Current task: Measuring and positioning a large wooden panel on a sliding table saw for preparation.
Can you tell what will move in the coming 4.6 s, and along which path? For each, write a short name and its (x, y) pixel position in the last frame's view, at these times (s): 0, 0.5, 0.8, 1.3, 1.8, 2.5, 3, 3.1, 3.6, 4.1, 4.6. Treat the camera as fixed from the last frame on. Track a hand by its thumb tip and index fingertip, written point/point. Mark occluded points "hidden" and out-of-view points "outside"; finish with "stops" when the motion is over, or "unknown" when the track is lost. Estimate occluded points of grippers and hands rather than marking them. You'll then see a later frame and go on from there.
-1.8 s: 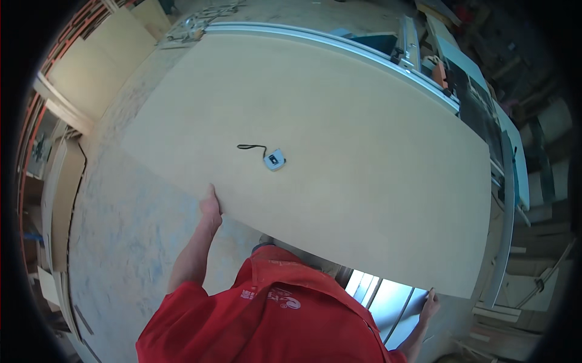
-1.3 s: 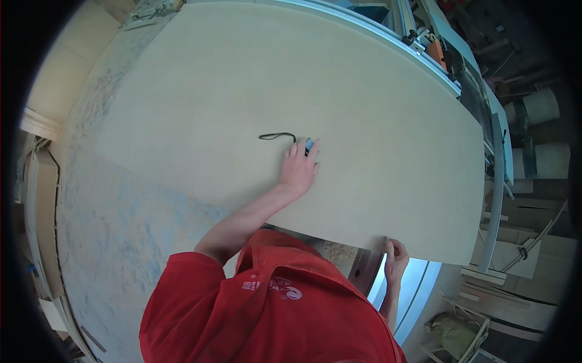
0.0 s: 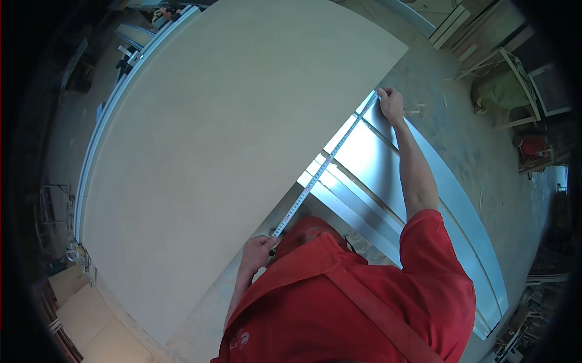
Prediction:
tape measure: (269, 250) (266, 254) (246, 276) (198, 315) (187, 340) (185, 336) stops
left hand: (274, 237)/(272, 246) (262, 241)/(260, 250) (238, 273)/(239, 280) (189, 322)/(191, 324) (176, 340)/(178, 342) stops
right hand: (379, 89)/(381, 90) (378, 92)/(384, 85) (333, 154)/(335, 148) (312, 244)/(313, 246) (279, 249)/(282, 250) (267, 294)/(270, 292) (253, 318)/(259, 312) (251, 318)/(257, 312) (251, 309)/(257, 306) (247, 313)/(253, 309) (246, 316)/(252, 312)

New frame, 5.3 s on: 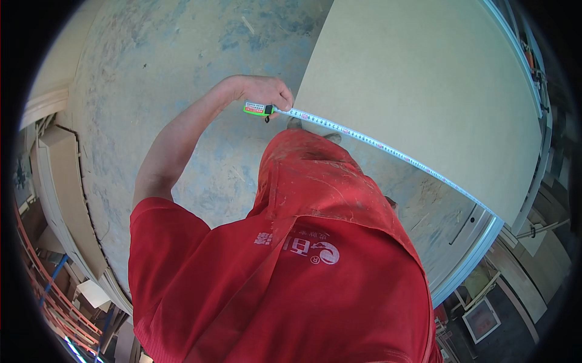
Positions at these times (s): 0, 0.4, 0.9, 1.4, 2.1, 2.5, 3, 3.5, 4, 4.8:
tape measure: (258, 109) (258, 109) (259, 105) (257, 111) (257, 107) (257, 109) (257, 107) (253, 109) (311, 146) (448, 212)
left hand: (290, 109)/(281, 114) (289, 109)/(282, 114) (288, 106)/(284, 113) (286, 112)/(281, 117) (291, 109)/(282, 116) (290, 110)/(282, 117) (291, 109)/(285, 117) (287, 112)/(278, 119) (313, 148)/(299, 150) (432, 188)/(425, 184)
right hand: (381, 202)/(377, 202) (380, 206)/(375, 205) (379, 211)/(373, 211) (370, 188)/(367, 190) (377, 204)/(376, 209) (378, 203)/(376, 208) (378, 199)/(375, 203) (369, 196)/(365, 200) (419, 195)/(402, 183) (458, 192)/(446, 186)

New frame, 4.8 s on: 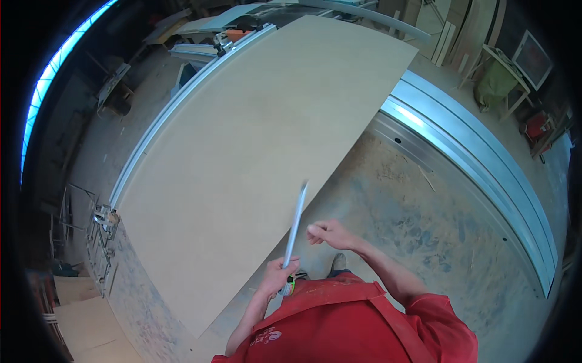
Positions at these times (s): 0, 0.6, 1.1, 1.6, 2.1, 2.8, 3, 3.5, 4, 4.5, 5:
tape measure: (287, 286) (242, 190) (235, 157) stops
large wooden panel: (259, 136) (259, 136) (282, 126) (293, 132) (294, 129) (296, 134) (294, 138) (289, 144) (279, 151) (286, 139) (272, 142)
aluminium sliding saw table: (455, 136) (455, 136) (416, 99) (415, 88) (432, 119) (408, 89) (407, 88) (409, 84) (417, 97) (416, 108) (423, 120)
left hand: (298, 262)/(300, 261) (238, 184)/(230, 181) (287, 122)/(278, 115) (272, 89)/(264, 85) unknown
right hand: (313, 224)/(311, 232) (379, 144)/(382, 152) (372, 98)/(364, 87) (377, 104)/(364, 95) (381, 103)/(371, 93) (378, 98)/(368, 89) stops

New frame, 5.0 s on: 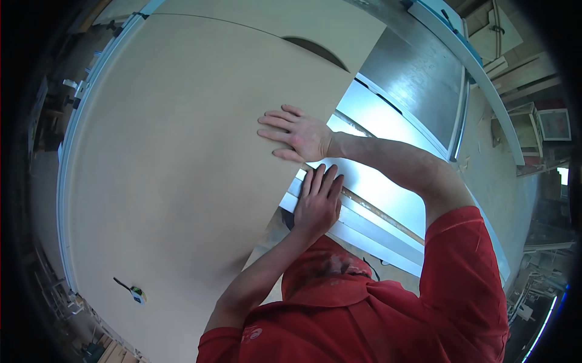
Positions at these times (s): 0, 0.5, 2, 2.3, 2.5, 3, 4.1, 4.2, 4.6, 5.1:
tape measure: (137, 294) (137, 294) (148, 280) (151, 279) (148, 270) (177, 230) (134, 222) (133, 227) (143, 253) (141, 291)
large wooden panel: (186, 150) (171, 165) (160, 168) (172, 159) stops
aluminium sliding saw table: (373, 200) (372, 187) (218, 121) stops
wooden offcut strip: (314, 20) (329, 31) (358, 69) (341, 60) stops
left hand: (337, 197)/(341, 177) (330, 196)/(333, 177) (150, 272)/(145, 270) (152, 273)/(147, 272) (148, 267)/(140, 267) (184, 233)/(180, 217) (144, 215)/(148, 222) (141, 217)/(145, 223) (137, 239)/(142, 244) (133, 280)/(139, 284)
right hand: (277, 154)/(262, 132) (274, 157)/(259, 136) (294, 72)/(300, 61) (273, 89)/(272, 90) (241, 138)/(242, 142) (181, 229)/(183, 225) (226, 55)/(235, 53) (225, 56)/(235, 52) (180, 133)/(188, 138) (188, 202)/(191, 209)

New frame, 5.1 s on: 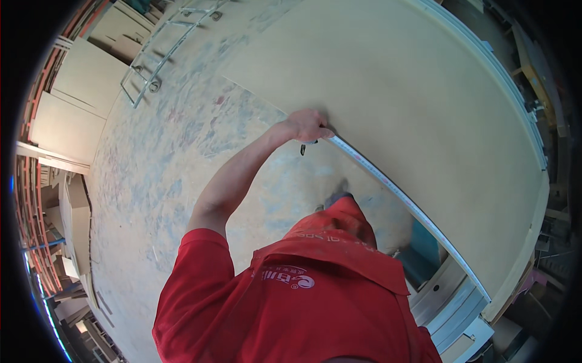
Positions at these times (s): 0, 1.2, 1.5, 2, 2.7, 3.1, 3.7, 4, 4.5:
tape measure: (308, 140) (225, 86) (227, 85) (229, 86) (227, 85) (228, 86) (227, 84) (221, 81) (215, 83)
left hand: (332, 135)/(319, 134) (238, 86)/(236, 89) (240, 86)/(239, 87) (243, 86)/(242, 86) (242, 85)/(242, 87) (244, 86)/(240, 88) (240, 84)/(233, 84) (238, 85)/(232, 85) (233, 86)/(226, 89)
right hand: (404, 244)/(396, 244) (301, 227)/(300, 228) (294, 217)/(294, 219) unknown

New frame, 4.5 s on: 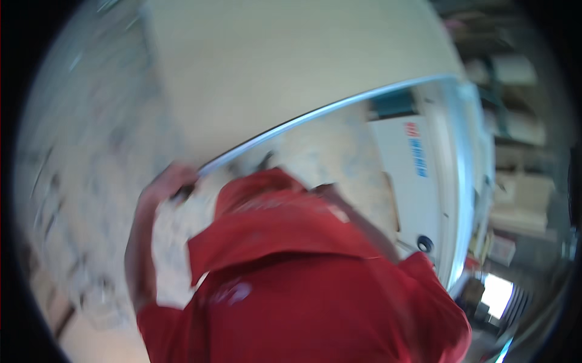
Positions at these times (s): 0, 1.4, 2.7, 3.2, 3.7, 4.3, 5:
left hand: (202, 170)/(198, 180) (210, 161)/(212, 168) (212, 165)/(208, 169) (211, 163)/(207, 167) (209, 161)/(205, 164) (210, 163)/(206, 164) (209, 167)/(206, 170)
right hand: (318, 189)/(315, 188) (325, 187)/(324, 189) (327, 187)/(325, 188) (326, 188)/(326, 188) (326, 188)/(325, 188) (326, 187)/(325, 187) (321, 204)/(323, 203)

